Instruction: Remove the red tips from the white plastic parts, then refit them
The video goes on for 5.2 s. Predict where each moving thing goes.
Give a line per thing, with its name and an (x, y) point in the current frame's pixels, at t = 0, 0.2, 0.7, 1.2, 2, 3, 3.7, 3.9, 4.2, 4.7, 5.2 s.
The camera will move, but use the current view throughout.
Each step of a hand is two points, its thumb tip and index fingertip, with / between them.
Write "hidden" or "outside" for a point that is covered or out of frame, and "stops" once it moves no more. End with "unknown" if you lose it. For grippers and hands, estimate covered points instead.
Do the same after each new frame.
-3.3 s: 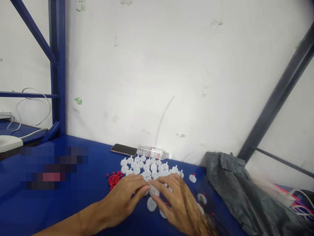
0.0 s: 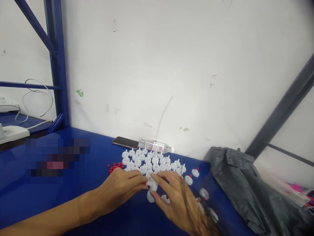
white plastic nozzle cap: (153, 184) (152, 182) (149, 185) (148, 185) (185, 167) hidden hidden hidden hidden hidden (185, 188)
white plastic nozzle cap: (173, 183) (173, 183) (173, 183) (173, 183) (173, 183) (173, 179) (165, 174) (163, 172) (156, 180) (154, 186) (153, 187)
small red tip: hidden (144, 180) hidden hidden (182, 163) hidden hidden hidden hidden hidden hidden
right hand: (155, 190)/(151, 175) (154, 190)/(150, 174) (150, 197)/(146, 177) (151, 197)/(145, 177) (183, 164)/(183, 164) (177, 180)/(172, 179) (170, 176)/(162, 171) (165, 179)/(158, 166) (159, 187)/(153, 169) (155, 193)/(151, 175) (152, 198)/(149, 180)

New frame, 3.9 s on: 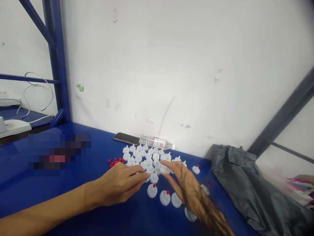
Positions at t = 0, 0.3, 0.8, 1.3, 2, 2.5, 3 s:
white plastic nozzle cap: (164, 168) (157, 176) (155, 182) (154, 183) (150, 178) (179, 167) (171, 182)
small red tip: hidden (149, 179) (148, 179) (147, 180) (165, 171) (174, 166) (173, 175)
left hand: (141, 180)/(149, 178) (143, 182)/(152, 178) (142, 183)/(152, 181) (142, 180)/(146, 184) (143, 179)/(144, 186) (133, 169)/(131, 174) (126, 175)/(127, 175)
right hand: (166, 175)/(160, 162) (160, 183)/(155, 165) (156, 188)/(152, 170) (153, 193)/(151, 176) (154, 189)/(149, 177) (175, 167)/(174, 164) (172, 175)/(173, 178)

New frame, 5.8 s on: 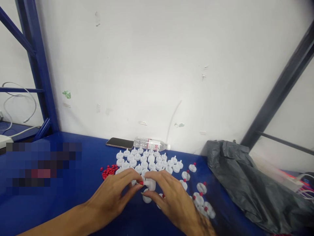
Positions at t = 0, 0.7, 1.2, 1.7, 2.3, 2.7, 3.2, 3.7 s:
white plastic nozzle cap: (150, 184) (142, 188) (178, 162) (180, 168) hidden hidden hidden (174, 178)
white plastic nozzle cap: (176, 168) (176, 168) (176, 168) (176, 172) (176, 175) (175, 174) (156, 177) (148, 187)
small red tip: (141, 183) (162, 168) (173, 160) (180, 164) hidden hidden hidden (176, 173)
small red tip: hidden hidden hidden hidden hidden hidden (137, 175) (143, 182)
right hand: (145, 194)/(144, 178) (138, 200)/(136, 186) (175, 161)/(174, 160) (177, 166)/(178, 166) (175, 168)/(177, 171) (175, 167)/(174, 173) (157, 179)/(151, 175) (149, 194)/(149, 192)

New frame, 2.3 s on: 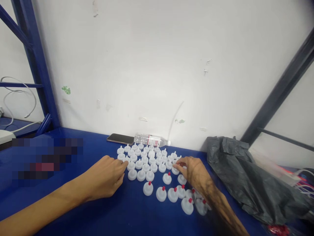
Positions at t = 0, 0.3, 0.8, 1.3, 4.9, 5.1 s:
white plastic nozzle cap: (176, 169) (175, 168) (156, 171) (149, 180) (143, 183) (141, 182)
small red tip: hidden hidden (137, 169) (143, 176) hidden hidden
left hand: (121, 172)/(121, 175) (127, 165)/(128, 170) (138, 169)/(139, 171) (140, 177)/(144, 180) (139, 179)/(136, 193) (139, 177)/(137, 191)
right hand: (175, 162)/(177, 165) (175, 161)/(174, 168) (158, 173)/(152, 169) (149, 187)/(149, 184) (147, 193)/(145, 202) (145, 192)/(139, 196)

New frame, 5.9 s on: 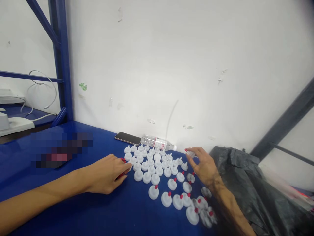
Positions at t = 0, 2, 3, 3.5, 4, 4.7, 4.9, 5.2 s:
white plastic nozzle cap: (191, 154) (183, 169) stops
white plastic nozzle cap: (184, 167) (191, 158) (155, 189) (147, 181) (145, 176) (191, 163) (191, 167) (191, 169)
small red tip: (187, 153) (185, 166) stops
small red tip: hidden (138, 169) hidden hidden hidden (191, 161) (190, 163) hidden
left hand: (124, 175)/(124, 176) (134, 170)/(134, 170) unknown
right hand: (188, 155)/(185, 150) (190, 159)/(189, 159) (137, 201)/(145, 179) (145, 194)/(142, 186) (150, 188)/(139, 182) (189, 160)/(189, 160) (189, 163)/(188, 164) (188, 161)/(186, 161)

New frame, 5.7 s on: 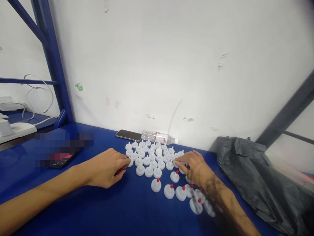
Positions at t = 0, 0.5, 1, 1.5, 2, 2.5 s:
white plastic nozzle cap: (177, 163) (179, 156) (174, 155) (157, 172) (147, 171) (147, 176)
small red tip: hidden hidden (136, 165) (142, 169) (141, 171) (140, 175)
left hand: (121, 170)/(121, 172) (123, 171)/(121, 174) (134, 166)/(134, 168) (139, 169)/(142, 170) (140, 174)/(145, 171) (138, 174)/(137, 182)
right hand: (176, 162)/(174, 163) (178, 156)/(179, 153) (175, 159)/(169, 155) (158, 175)/(150, 173) (151, 182)/(145, 181) (151, 184)/(147, 189)

